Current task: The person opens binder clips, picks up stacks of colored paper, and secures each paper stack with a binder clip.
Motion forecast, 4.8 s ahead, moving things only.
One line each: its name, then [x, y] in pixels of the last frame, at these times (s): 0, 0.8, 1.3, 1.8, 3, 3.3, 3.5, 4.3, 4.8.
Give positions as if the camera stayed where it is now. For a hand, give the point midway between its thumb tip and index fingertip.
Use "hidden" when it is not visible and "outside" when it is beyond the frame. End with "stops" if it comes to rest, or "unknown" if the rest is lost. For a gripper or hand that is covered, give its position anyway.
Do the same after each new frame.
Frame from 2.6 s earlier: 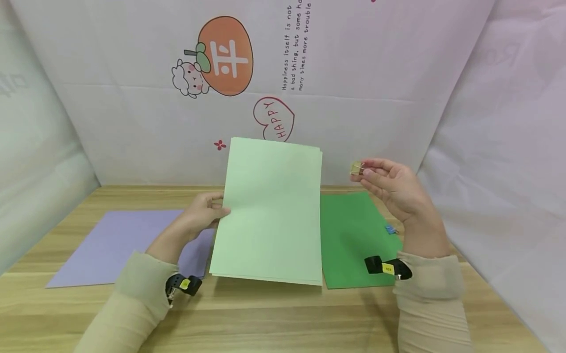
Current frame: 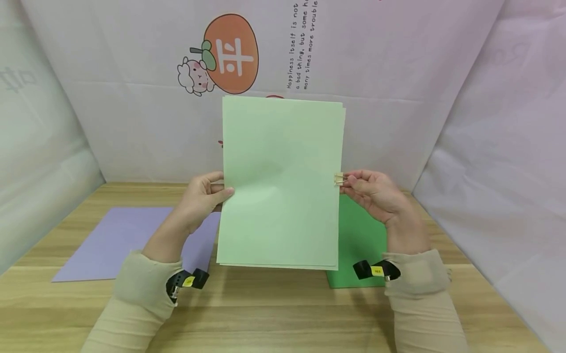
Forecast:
light green paper stack: [281, 183] [287, 182] [287, 181] [285, 181] [279, 195] [275, 199] [273, 202] [268, 222] [268, 229]
yellow binder clip: [340, 179] [340, 177] [339, 176] [338, 173] [328, 185] [323, 187] [321, 189] [310, 207] [308, 212]
left hand: [242, 183] [242, 185] [245, 189] [243, 188] [238, 205] [235, 208] [234, 209] [231, 221] [232, 225]
right hand: [351, 178] [352, 175] [352, 174] [351, 173] [340, 185] [335, 187] [332, 191] [322, 208] [317, 212]

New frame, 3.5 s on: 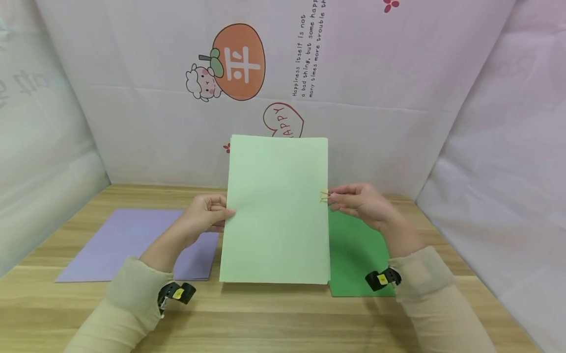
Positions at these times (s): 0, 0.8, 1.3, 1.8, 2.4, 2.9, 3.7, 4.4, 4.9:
light green paper stack: [277, 208] [271, 227] [271, 235] [271, 241] [271, 244] stops
yellow binder clip: [325, 196] [313, 213] [311, 218] [307, 223] [305, 227] stops
left hand: [238, 214] [235, 226] [236, 229] [240, 231] [240, 229] [240, 230] [234, 229] [218, 238] [203, 246]
right hand: [335, 198] [325, 214] [320, 218] [316, 222] [314, 228] [314, 229] [323, 221] [347, 214] [371, 211]

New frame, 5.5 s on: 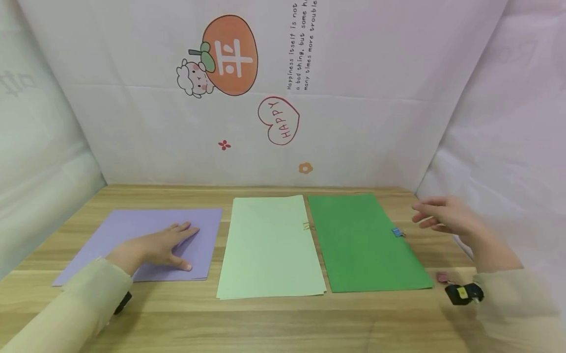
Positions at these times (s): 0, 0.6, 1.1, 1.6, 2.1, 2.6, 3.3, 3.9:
purple paper stack: [139, 230] [139, 230] [139, 230] [139, 230] [139, 230] [133, 230] [160, 248] [162, 248]
pink binder clip: [443, 277] [443, 277] [443, 277] [445, 277] [440, 253] [421, 238] [415, 217] [405, 210]
right hand: [419, 207] [453, 237] [459, 266] [458, 273] [453, 257] [428, 235] [419, 215] [412, 207]

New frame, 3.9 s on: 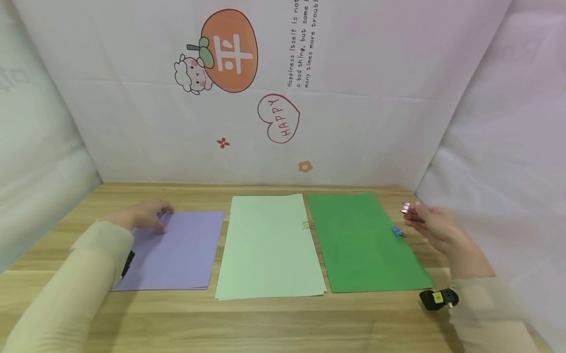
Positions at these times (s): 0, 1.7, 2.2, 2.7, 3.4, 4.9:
purple paper stack: [160, 250] [161, 257] hidden hidden [145, 222] [212, 182]
pink binder clip: [407, 210] [383, 214] [386, 212] [383, 213] [385, 212] [375, 195]
right hand: [413, 206] [391, 212] [393, 211] [391, 212] [391, 210] [381, 191]

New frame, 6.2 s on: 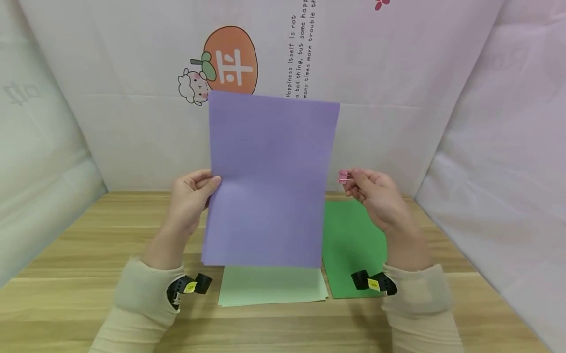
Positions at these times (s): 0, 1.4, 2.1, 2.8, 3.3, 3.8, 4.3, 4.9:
purple paper stack: [269, 182] [274, 174] [279, 177] [275, 181] [263, 186] [239, 187] [210, 189] [186, 203]
pink binder clip: [344, 176] [336, 179] [331, 181] [327, 191] [317, 194] [294, 193] [262, 191] [236, 199]
left hand: [227, 177] [231, 172] [236, 173] [233, 174] [220, 178] [197, 181] [166, 180] [148, 190]
right hand: [352, 174] [346, 176] [339, 177] [329, 188] [326, 198] [302, 197] [272, 191] [245, 201]

